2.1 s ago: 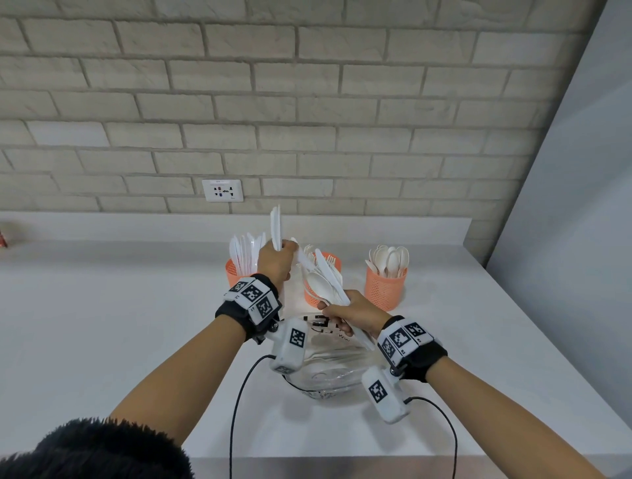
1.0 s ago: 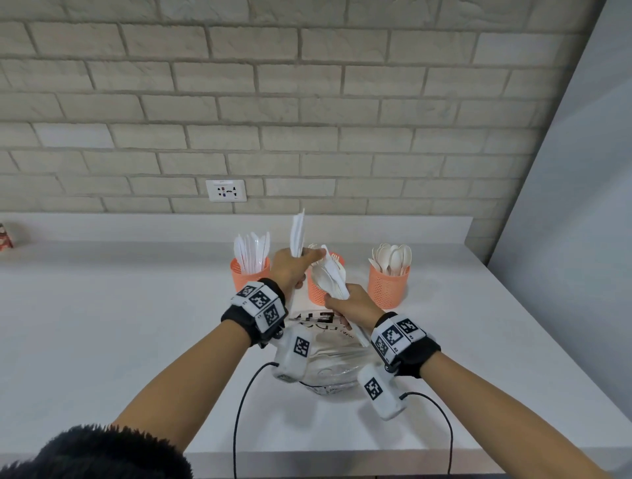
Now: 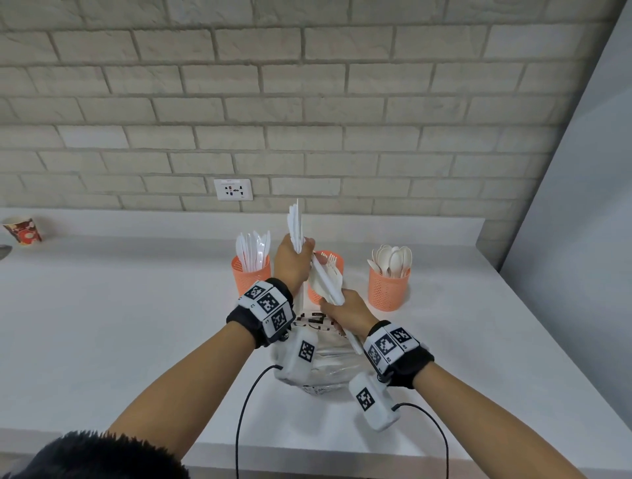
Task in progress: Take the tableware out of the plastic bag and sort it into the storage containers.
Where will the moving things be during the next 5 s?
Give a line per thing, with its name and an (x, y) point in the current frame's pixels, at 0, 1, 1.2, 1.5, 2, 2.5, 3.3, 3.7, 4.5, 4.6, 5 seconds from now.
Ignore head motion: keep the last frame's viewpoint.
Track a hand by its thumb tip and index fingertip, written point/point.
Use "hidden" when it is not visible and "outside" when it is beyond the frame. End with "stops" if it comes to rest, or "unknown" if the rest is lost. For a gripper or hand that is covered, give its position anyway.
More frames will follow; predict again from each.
bunch of white plastic knives: (295, 230) (224, 220) (218, 231) (225, 208) (243, 219) (260, 250) hidden hidden hidden hidden hidden
bunch of white plastic cutlery, mostly spoons: (331, 289) (342, 286) (335, 282) (340, 280) (355, 273) (344, 280) (339, 294) (352, 300) (334, 311) (334, 310) (331, 305)
bunch of white plastic forks: hidden hidden hidden hidden hidden hidden hidden (276, 260) (299, 266) (293, 255) (282, 266)
left hand: (311, 238)/(310, 243) (244, 219)/(248, 246) (241, 234)/(235, 259) (239, 209)/(239, 234) (256, 221)/(254, 232) (256, 223)/(247, 221) (319, 262)/(322, 277) (288, 238)/(288, 245) (310, 281)/(306, 285) (300, 260)/(299, 267) (306, 260)/(310, 272)
right hand: (321, 302)/(325, 305) (324, 285)/(328, 287) (316, 284)/(321, 287) (322, 280)/(330, 284) (337, 273)/(341, 278) (327, 281)/(330, 283) (320, 290)/(318, 296) (332, 293)/(331, 305) (315, 316)/(321, 323) (314, 316)/(320, 323) (312, 312)/(320, 318)

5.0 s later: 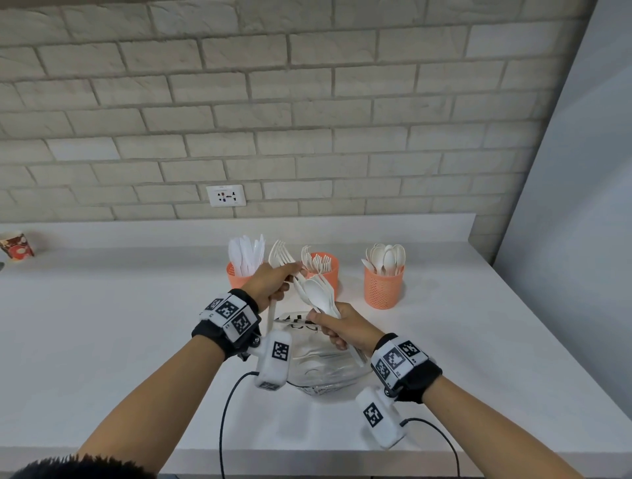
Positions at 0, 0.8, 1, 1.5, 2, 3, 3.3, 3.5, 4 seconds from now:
bunch of white plastic cutlery, mostly spoons: (327, 305) (321, 312) (324, 314) (342, 295) (342, 294) (374, 269) (393, 259) (411, 249) (403, 233)
bunch of white plastic forks: (276, 269) (294, 272) (298, 269) (291, 269) (313, 277) (305, 273) (303, 226) (303, 193) (312, 207)
left hand: (300, 262)/(305, 273) (332, 287)/(325, 292) (325, 286)/(317, 286) (313, 265)/(315, 275) (334, 279)/(326, 293) (321, 268)/(324, 269) (317, 216)/(317, 228) (311, 181)/(313, 194) (319, 197)/(323, 208)
right hand: (308, 313)/(316, 319) (296, 316)/(310, 326) (301, 316)/(302, 321) (329, 289)/(325, 302) (333, 285)/(311, 292) (362, 274)/(353, 281) (396, 253)/(383, 267) (410, 256)/(398, 256) (399, 237)/(387, 239)

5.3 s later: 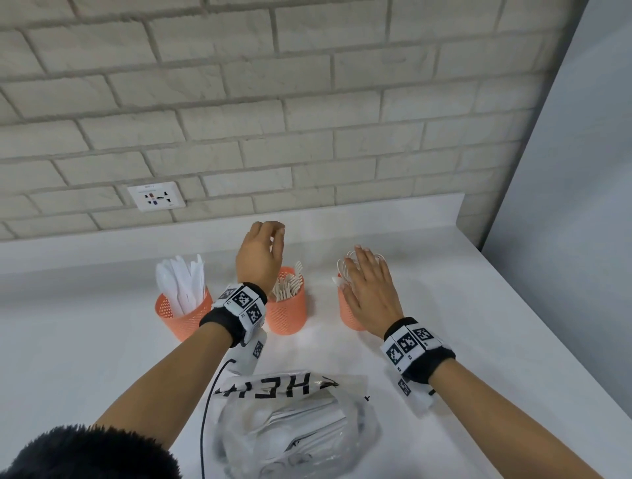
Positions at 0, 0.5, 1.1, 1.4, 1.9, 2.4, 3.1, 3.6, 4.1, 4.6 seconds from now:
clear plastic bag with black lettering: (294, 427) (294, 427) (294, 427) (294, 427) (276, 430) (277, 410) (271, 409) (264, 409) (270, 404) (274, 400)
handful of white plastic cutlery, mostly spoons: hidden hidden hidden hidden hidden hidden hidden (246, 409) (256, 402) (256, 397)
left hand: (280, 228)/(280, 224) (317, 280)/(297, 249) (268, 251)/(248, 224) (209, 316)/(203, 307) (261, 460)/(249, 421) (228, 448)/(232, 399) (222, 450)/(231, 400) (214, 439)/(213, 397) (220, 426)/(213, 392) (210, 409)/(214, 388)
right hand: (344, 285)/(347, 271) (341, 280)/(348, 251) (321, 290)/(320, 274) (265, 429)/(277, 437) (285, 445)/(278, 384) (267, 426)/(287, 384) (262, 432)/(282, 382) (258, 429)/(271, 376) (261, 423)/(277, 378) (231, 435)/(262, 375)

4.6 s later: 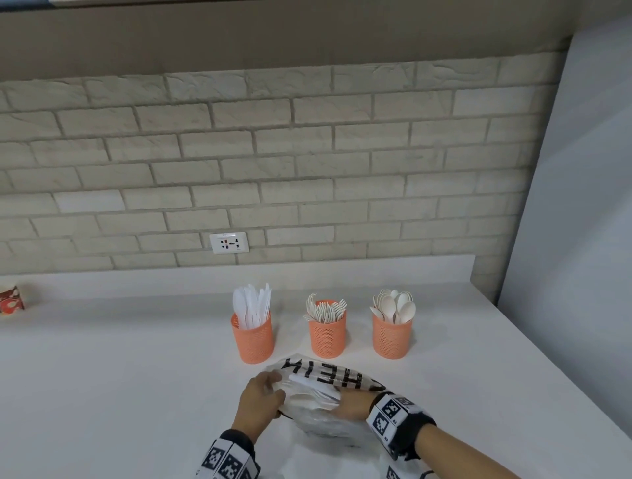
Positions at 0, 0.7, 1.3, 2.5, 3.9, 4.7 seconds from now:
handful of white plastic cutlery, mostly spoons: (312, 392) (309, 391) (353, 312) (343, 318) (357, 334) (347, 345)
white plastic knife: (314, 385) (305, 387) (366, 290) (331, 304) (252, 299) hidden
left hand: (280, 394)/(281, 380) (271, 390)/(283, 365) (277, 366)/(286, 356) (331, 305)/(327, 301) (248, 302)/(246, 289) (332, 331)/(328, 339)
right hand: (299, 410)/(312, 382) (308, 403)/(311, 384) (331, 316)/(333, 321) (334, 340)/(341, 327) (349, 328)/(336, 334) (333, 339)/(327, 347)

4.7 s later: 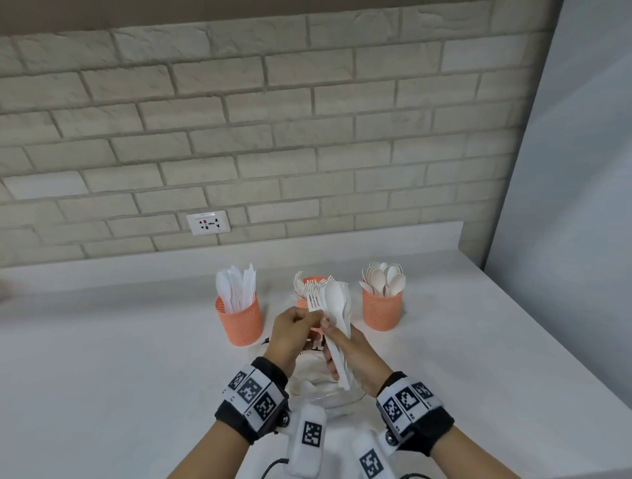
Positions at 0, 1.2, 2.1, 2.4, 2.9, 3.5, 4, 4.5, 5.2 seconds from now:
handful of white plastic cutlery, mostly spoons: (337, 324) (348, 335) (345, 342) (348, 341) (351, 334) (342, 334) (343, 307) (365, 293) (414, 247)
small bunch of white plastic forks: (315, 302) (265, 293) (299, 296) (294, 294) (239, 283) (298, 300) (313, 286) (347, 282) (268, 243)
left hand: (320, 311)/(317, 319) (274, 289)/(289, 289) (322, 295)/(326, 310) (320, 292)/(324, 304) (248, 267)/(252, 271) (315, 295)/(318, 321) (329, 276)/(333, 312) (369, 285)/(364, 308) (291, 231)/(287, 253)
right hand: (322, 319)/(316, 328) (337, 326)/(323, 341) (334, 337)/(311, 350) (336, 335)/(321, 350) (339, 335)/(325, 348) (323, 343)/(315, 340) (326, 327)/(331, 301) (356, 304)/(357, 301) (393, 243)/(403, 255)

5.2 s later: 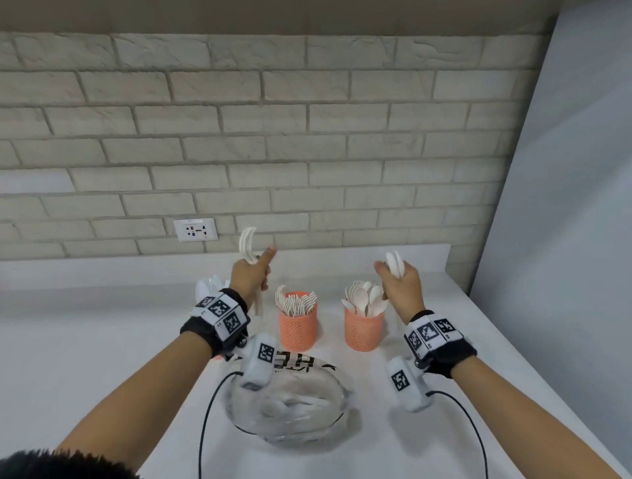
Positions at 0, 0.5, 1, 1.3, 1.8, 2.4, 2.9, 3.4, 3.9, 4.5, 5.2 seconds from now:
clear plastic bag with black lettering: (290, 399) (290, 399) (290, 399) (290, 399) (290, 399) (290, 399) (290, 399) (290, 399) (284, 406) (282, 400) (277, 403)
handful of white plastic cutlery, mostly spoons: (396, 269) (385, 269) (372, 287) (362, 295) (356, 296) hidden hidden hidden hidden hidden hidden
small bunch of white plastic forks: (249, 255) (264, 242) (285, 271) (284, 273) (294, 269) hidden hidden hidden hidden hidden hidden
handful of white plastic forks and spoons: hidden hidden hidden hidden hidden hidden hidden hidden hidden (275, 410) (267, 386)
left hand: (274, 245)/(268, 266) (274, 227)/(290, 249) (303, 259)/(306, 280) (308, 277)/(297, 275) (296, 266)/(292, 268) (296, 279)/(292, 286) (318, 290)/(304, 274) (300, 280)/(284, 264) (252, 381)/(256, 374) (253, 412)/(248, 371) (227, 403)/(227, 364)
right hand: (376, 263)/(384, 276) (370, 255)/(371, 268) (359, 279)/(366, 277) (358, 285)/(353, 282) (342, 301)/(350, 297) (345, 301)/(353, 282) (349, 300)/(356, 279) (295, 338)/(297, 342) (297, 414)/(297, 392) (282, 422)/(294, 403) (282, 411)/(276, 389)

